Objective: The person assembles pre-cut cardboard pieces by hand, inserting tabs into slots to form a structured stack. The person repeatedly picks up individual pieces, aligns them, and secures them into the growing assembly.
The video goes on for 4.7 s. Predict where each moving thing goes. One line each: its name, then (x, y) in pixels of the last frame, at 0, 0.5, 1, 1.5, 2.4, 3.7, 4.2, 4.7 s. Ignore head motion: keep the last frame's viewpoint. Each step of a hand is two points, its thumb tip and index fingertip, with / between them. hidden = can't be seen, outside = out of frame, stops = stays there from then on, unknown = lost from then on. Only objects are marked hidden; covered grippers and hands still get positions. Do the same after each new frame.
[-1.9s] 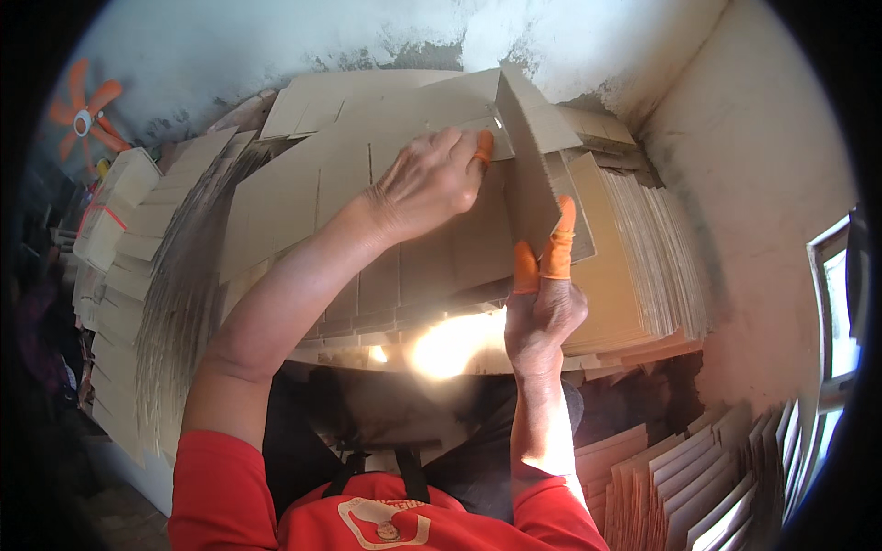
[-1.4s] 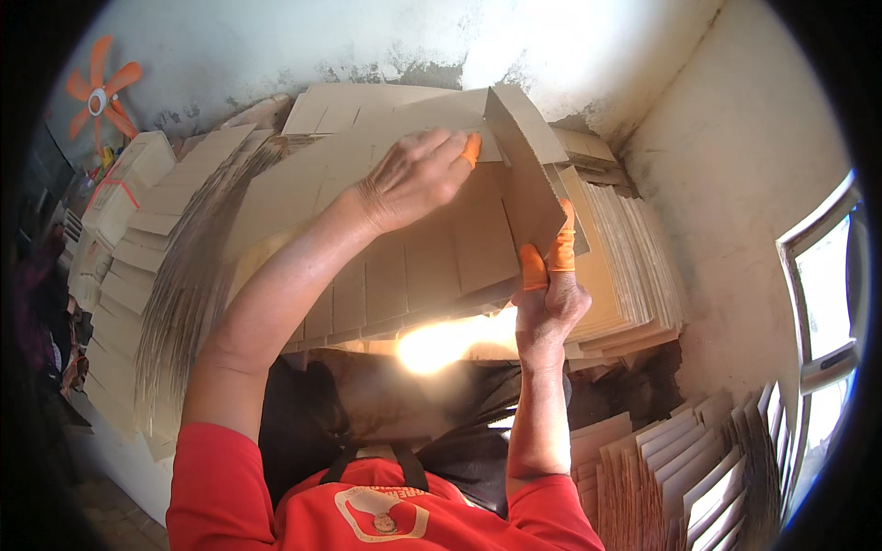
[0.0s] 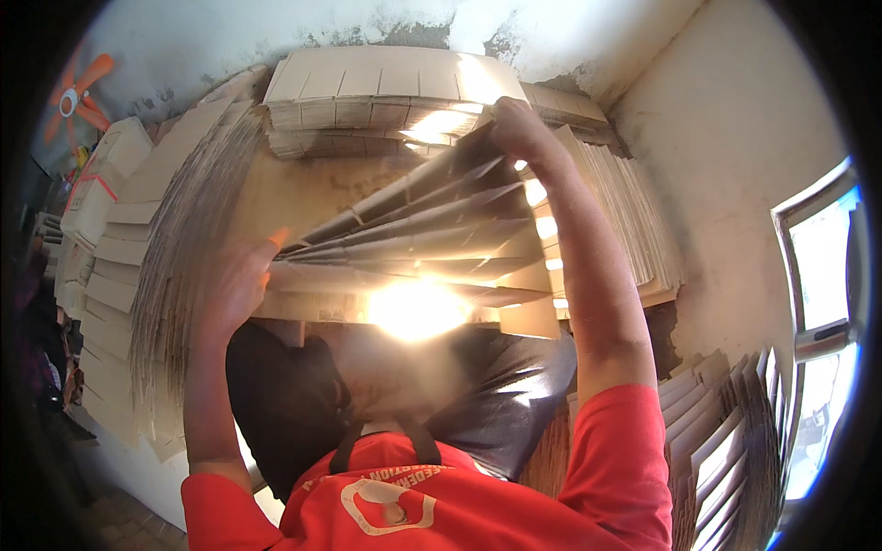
cardboard partition grid assembly: (434, 234) (384, 235) (402, 245) (391, 239) (387, 236) (371, 238) stops
slotted cardboard sheet: (579, 179) (579, 179) (579, 179) (567, 206) (580, 171) (545, 193) (548, 199) (531, 204)
left hand: (265, 283)/(278, 234) (196, 296)/(181, 281) (198, 242)/(222, 219) (192, 230)/(207, 218) (424, 298)/(419, 261) (447, 226)/(445, 221) (447, 224)/(448, 217) (424, 209)/(423, 205)
right hand: (503, 127)/(496, 134) (509, 306)/(518, 263) (562, 270)/(559, 255) (599, 263)/(615, 239) (659, 215)/(662, 160) (612, 234)/(616, 177) (612, 245)/(618, 190) (596, 258)/(604, 201)

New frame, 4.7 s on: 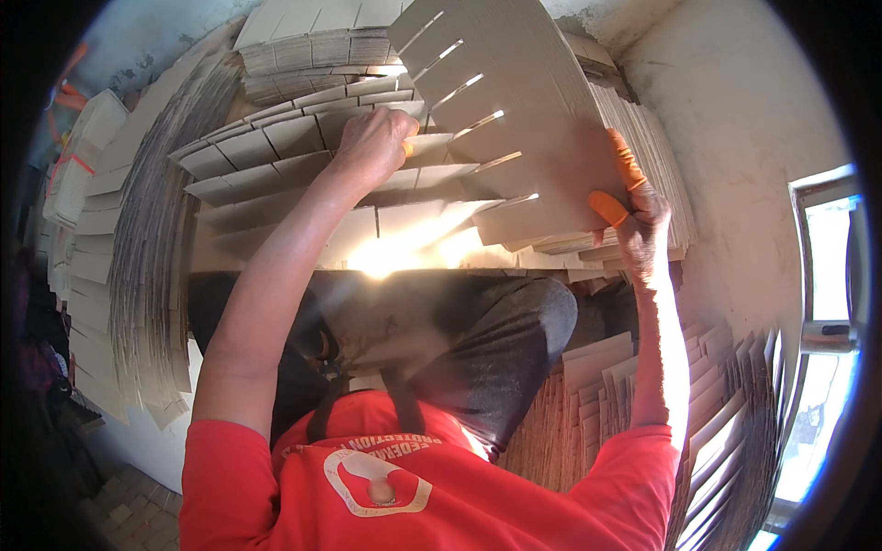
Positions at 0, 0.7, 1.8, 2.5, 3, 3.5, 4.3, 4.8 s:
cardboard partition grid assembly: (345, 179) (351, 181) (346, 173) (361, 174) (359, 169) (359, 170) (368, 167) (361, 164)
slotted cardboard sheet: (513, 124) (519, 127) (494, 123) (459, 132) (464, 132) (454, 121) (450, 116) (444, 115)
left hand: (402, 145)/(402, 141) (380, 104)/(395, 97) (361, 85)/(365, 76) (362, 84)/(362, 78) (359, 80)/(365, 71) (365, 88)/(370, 73) (390, 107)/(376, 99) (383, 101)/(369, 98)
right hand: (598, 200)/(607, 136) (597, 212)/(614, 151) (584, 222)/(596, 158) (542, 177)/(536, 117) (537, 166)/(513, 124) (515, 148)/(486, 102) (512, 160)/(486, 117) (506, 155)/(482, 112)

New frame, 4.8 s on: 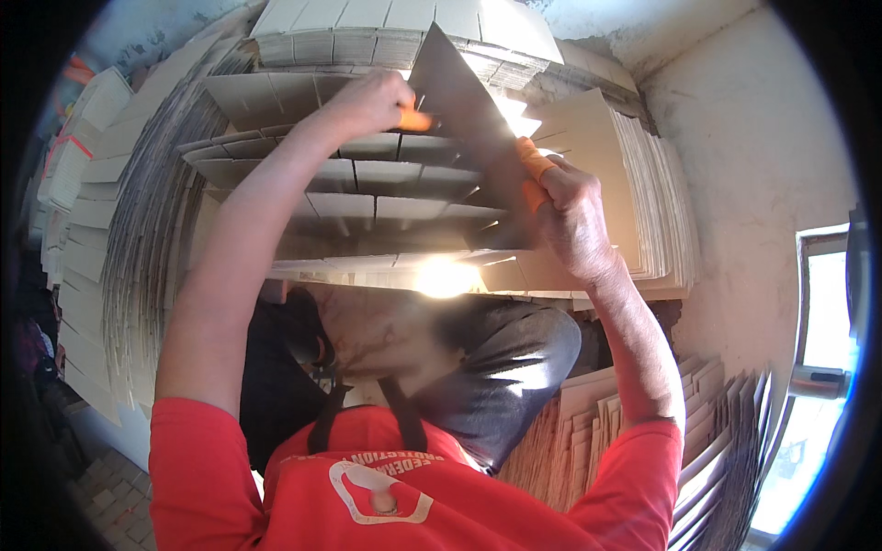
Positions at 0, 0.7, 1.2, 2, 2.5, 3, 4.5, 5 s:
slotted cardboard sheet: (475, 138) (468, 138) (465, 137) (463, 149) (463, 142) (478, 157) (441, 133) (440, 127)
left hand: (409, 111)/(393, 106) (366, 112)/(360, 92) (365, 105)/(364, 96) (365, 105)/(367, 99) (406, 105)/(400, 87) (423, 238)/(427, 207) (377, 128)/(361, 120) (355, 99)/(346, 98)
right hand: (535, 189)/(517, 141) (528, 163)/(511, 113) (523, 159)/(498, 117) (506, 162)/(486, 135) (496, 141)/(487, 123) (540, 256)/(528, 207) (455, 125)/(457, 125) (443, 115)/(447, 114)

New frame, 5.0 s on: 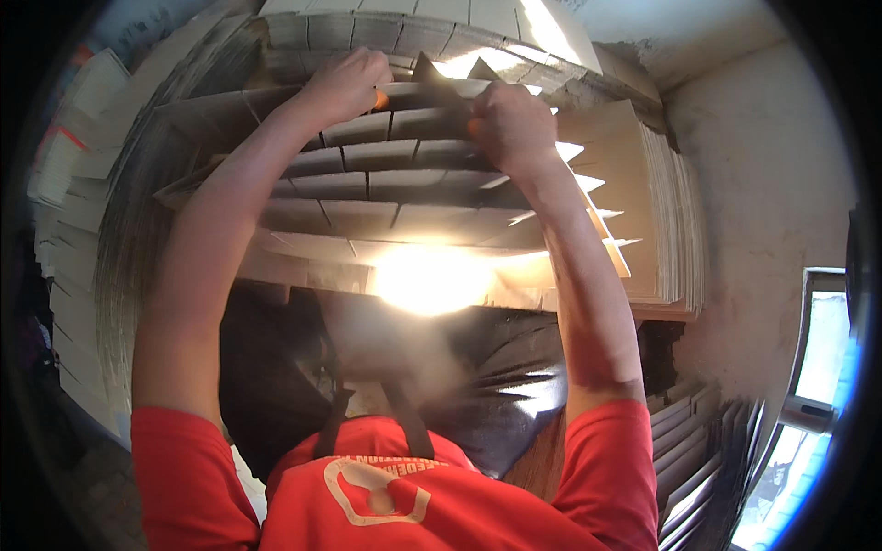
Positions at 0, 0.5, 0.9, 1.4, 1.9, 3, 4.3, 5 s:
cardboard partition grid assembly: (393, 172) (398, 172) (407, 172) (401, 185) (388, 205) (350, 210) (365, 241) (393, 229)
slotted cardboard sheet: (469, 131) (471, 148) (490, 166) (489, 185) (492, 185) (478, 167) (478, 157) (473, 161)
left hand: (372, 90)/(363, 88) (375, 95)/(367, 56) (348, 251)/(347, 222) (329, 271)/(331, 238) (308, 280)/(305, 265) (282, 327)/(289, 286) (406, 230)/(415, 230) (452, 191)/(461, 183)
right hand: (473, 117)/(477, 117) (497, 137)/(505, 130) (556, 267)/(569, 227) (600, 247)/(602, 226) (560, 211)/(573, 211) (511, 191)/(517, 187) (529, 198)/(503, 137) (523, 196)/(491, 141)

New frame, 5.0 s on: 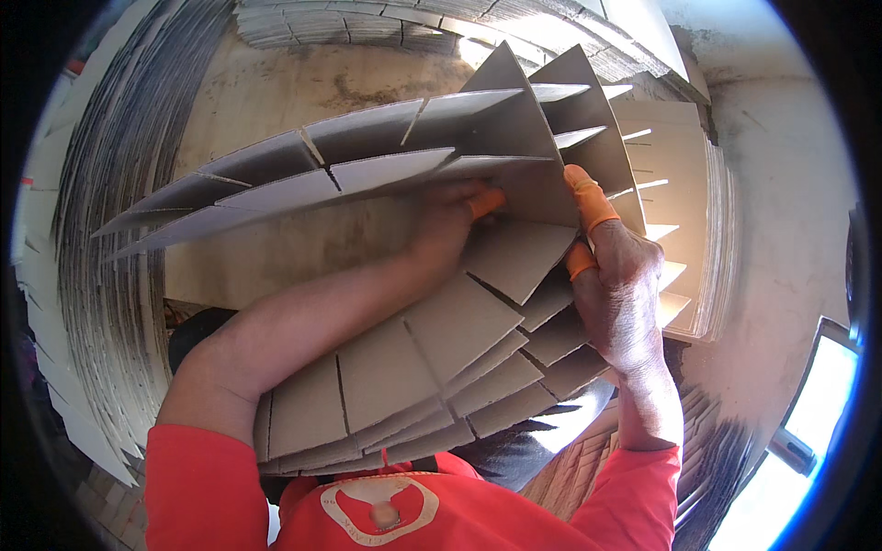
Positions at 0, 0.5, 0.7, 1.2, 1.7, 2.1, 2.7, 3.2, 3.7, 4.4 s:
cardboard partition grid assembly: (420, 262) (421, 258) (420, 259) (439, 252) (469, 249) (494, 231) (505, 254) (463, 194) (491, 221) (435, 197)
slotted cardboard sheet: (540, 193) (538, 197) (542, 192) (543, 201) (571, 223) (556, 232) (557, 196) (574, 186) (573, 202) (575, 209)
left hand: (491, 202)/(503, 191) (482, 215)/(482, 211) (472, 212)/(465, 194) (280, 270)/(302, 225) (205, 219)/(195, 190) (557, 107)/(556, 94) (369, 436)/(371, 384) (255, 282)/(240, 231) (212, 113)/(222, 59) (187, 183)/(180, 136)
right hand: (598, 251)/(572, 173) (597, 253)/(574, 176) (591, 246)/(570, 166) (583, 217)/(587, 161) (585, 362)/(600, 339) (582, 350)/(593, 340) (581, 308)/(579, 306) (597, 298)/(607, 289) (619, 319)/(624, 314) (694, 271)/(709, 267)

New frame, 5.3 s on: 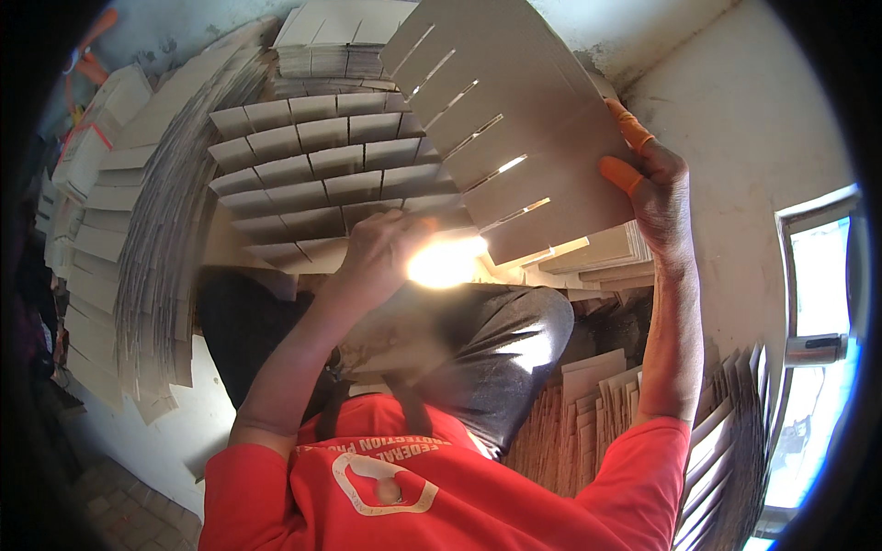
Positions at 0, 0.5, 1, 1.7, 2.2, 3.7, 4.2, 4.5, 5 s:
cardboard partition grid assembly: (351, 179) (341, 178) (336, 178) (332, 180) (330, 181) (352, 181) (367, 183) stops
slotted cardboard sheet: (513, 124) (492, 130) (495, 120) (491, 121) (489, 124) (449, 136) (437, 129) (442, 137) (448, 144)
left hand: (426, 244)/(430, 222) (424, 239)/(430, 225) (423, 240)/(431, 229) (422, 234)/(429, 224) (421, 236)/(430, 224) (382, 149)/(369, 143) (375, 129)/(371, 121) (355, 96)/(352, 85) (404, 146)/(393, 128)
right hand: (606, 164)/(608, 106) (577, 160)/(578, 103) (586, 160)/(586, 104) (586, 163)/(588, 103) (584, 179)/(594, 123) (520, 195)/(509, 131) (512, 212)/(498, 137) (516, 201)/(492, 139) (503, 198)/(480, 139)

